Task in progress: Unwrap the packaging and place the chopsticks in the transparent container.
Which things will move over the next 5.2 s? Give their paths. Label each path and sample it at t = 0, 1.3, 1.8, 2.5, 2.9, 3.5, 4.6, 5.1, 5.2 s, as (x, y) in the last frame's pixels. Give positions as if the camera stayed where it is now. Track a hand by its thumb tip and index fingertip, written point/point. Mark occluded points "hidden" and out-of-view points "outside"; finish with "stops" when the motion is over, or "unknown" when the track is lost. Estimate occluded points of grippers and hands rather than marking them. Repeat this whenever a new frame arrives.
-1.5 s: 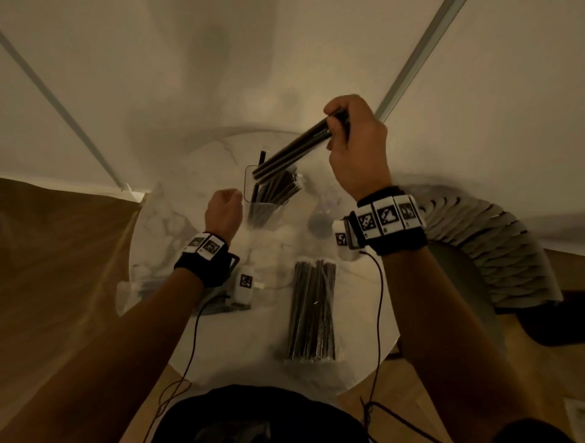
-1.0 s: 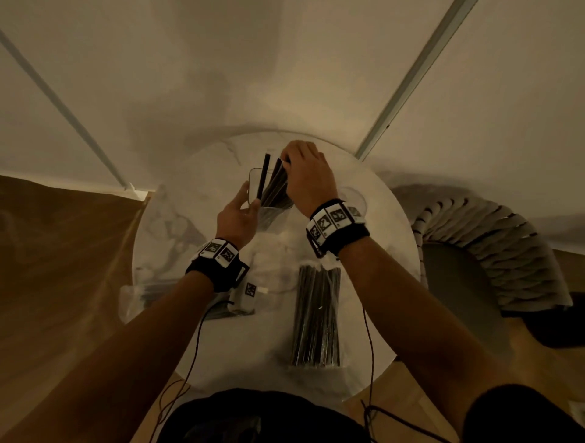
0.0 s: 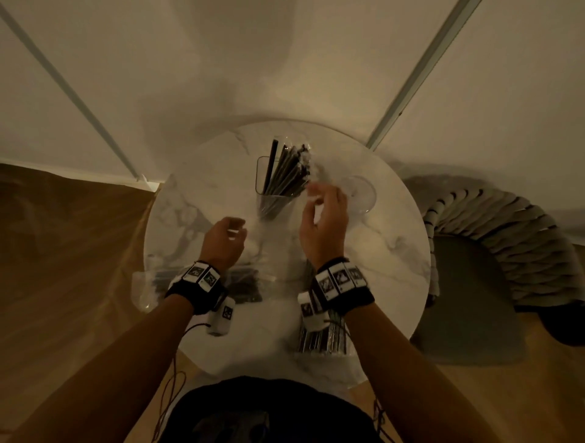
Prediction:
bunch of dark wrapped chopsticks: hidden (248, 283) (255, 280) (269, 275) (277, 274) (312, 266) (299, 232) (291, 196) (294, 174)
left hand: (245, 228)/(243, 223) (250, 293)/(251, 270) (259, 286)/(255, 267) (251, 280)/(252, 266) (252, 280)/(251, 265) (252, 284)/(252, 266) (256, 234)/(264, 241) (251, 210)/(259, 213) (244, 194)/(255, 199)
right hand: (312, 202)/(309, 189) (273, 284)/(276, 280) (281, 283)/(283, 274) (298, 269)/(300, 266) (304, 262)/(306, 263) (341, 253)/(343, 251) (326, 214)/(330, 204) (317, 175)/(317, 172) (326, 147)/(325, 145)

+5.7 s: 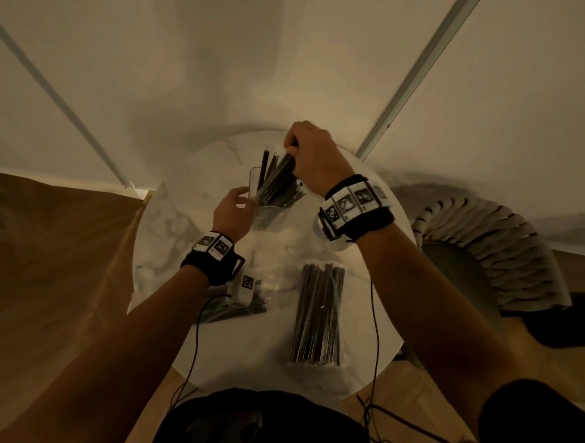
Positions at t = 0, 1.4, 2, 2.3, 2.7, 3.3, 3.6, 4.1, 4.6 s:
bunch of dark wrapped chopsticks: hidden hidden hidden hidden (252, 297) (254, 295) (257, 292) (267, 288) (303, 277)
left hand: (255, 196)/(246, 190) (241, 268)/(237, 255) (246, 310)/(240, 286) (250, 309)/(247, 286) (249, 314)/(248, 284) (247, 309)/(243, 296) (252, 310)/(249, 293) (249, 303)/(244, 292) (246, 301)/(238, 284)
right hand: (298, 150)/(289, 149) (296, 236)/(292, 233) (270, 301)/(271, 289) (263, 296)/(268, 284) (271, 294)/(274, 289) (276, 292)/(277, 283) (284, 288)/(282, 283) (295, 277)/(299, 271) (334, 270)/(336, 265)

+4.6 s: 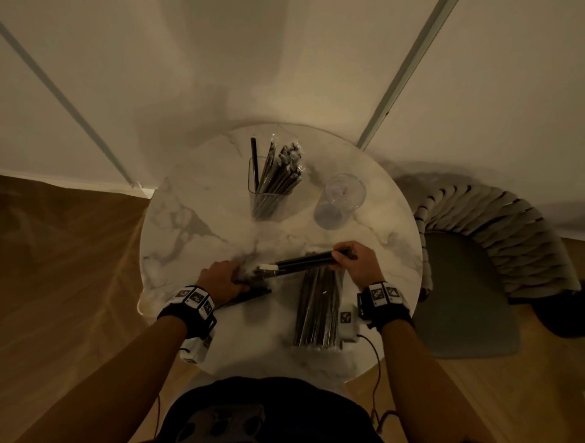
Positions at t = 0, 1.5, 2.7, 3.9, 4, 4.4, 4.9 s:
bunch of dark wrapped chopsticks: (304, 263) (288, 233) (282, 138) (262, 165) (262, 165) (262, 165) hidden
left hand: (250, 288)/(242, 272) (249, 228)/(257, 235) (257, 187)/(244, 175) (256, 186)/(246, 171) (255, 188)/(247, 171) (256, 191)/(244, 178) (247, 245)/(244, 238)
right hand: (335, 256)/(336, 251) (318, 226)/(316, 222) (306, 109)/(294, 109) (264, 136)/(260, 119) (259, 138)/(249, 121) (269, 140)/(262, 131) (292, 227)/(283, 228)

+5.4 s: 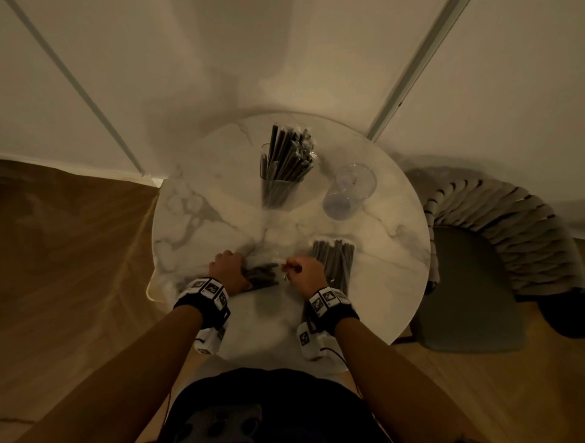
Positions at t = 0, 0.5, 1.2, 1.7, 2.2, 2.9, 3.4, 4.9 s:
bunch of dark wrapped chopsticks: hidden (256, 270) (264, 263) (277, 257) (302, 247) (336, 211) (300, 208) (280, 153)
left hand: (252, 284)/(243, 264) (254, 284)/(247, 255) (265, 270)/(255, 255) (262, 272)/(253, 258) (260, 268)/(247, 256) (260, 216)/(270, 219) (253, 219)/(264, 222) (264, 199)/(275, 170)
right hand: (288, 268)/(283, 268) (280, 273)/(280, 262) (293, 257)/(289, 252) (304, 251)/(299, 243) (332, 239)/(330, 234) (381, 197)/(378, 191) (336, 195)/(331, 186) (272, 171)/(281, 154)

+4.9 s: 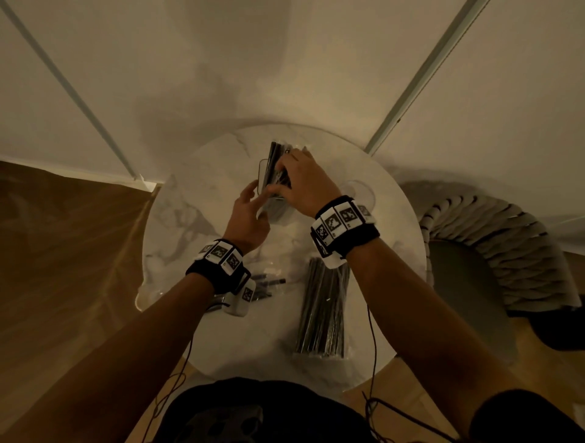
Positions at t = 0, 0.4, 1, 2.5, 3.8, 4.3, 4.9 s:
small bunch of dark wrapped chopsticks: hidden hidden hidden (245, 285) (253, 286) (257, 280) (305, 257)
left hand: (260, 216)/(273, 187) (257, 208)/(265, 184) (256, 212)/(264, 184) (250, 297)/(241, 266) (256, 298)/(251, 279) (253, 297)/(249, 281) (251, 289)/(239, 256)
right hand: (270, 190)/(279, 173) (284, 178)/(278, 177) (276, 186)/(282, 181) (294, 278)/(285, 275) (271, 279)/(280, 290) (284, 271)/(280, 268) (338, 253)/(334, 249)

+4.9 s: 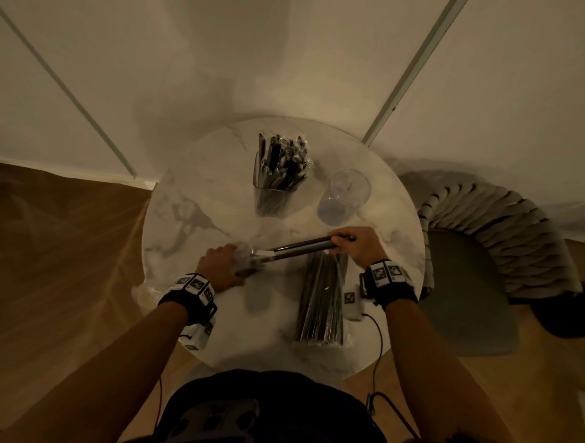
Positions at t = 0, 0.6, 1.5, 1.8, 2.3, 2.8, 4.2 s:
small bunch of dark wrapped chopsticks: (303, 248) (328, 221) (273, 131) (298, 137) (270, 162) hidden hidden
left hand: (249, 280)/(238, 248) (286, 247)/(269, 212) (216, 159)/(223, 154) (255, 189)/(258, 174) (258, 193)/(264, 176) (255, 200)/(262, 180) (254, 276)/(246, 260)
right hand: (335, 242)/(331, 238) (372, 211)/(366, 205) (303, 106)/(296, 101) (327, 109)/(315, 107) (279, 167)/(270, 165) (270, 184)/(262, 181) (262, 269)/(262, 259)

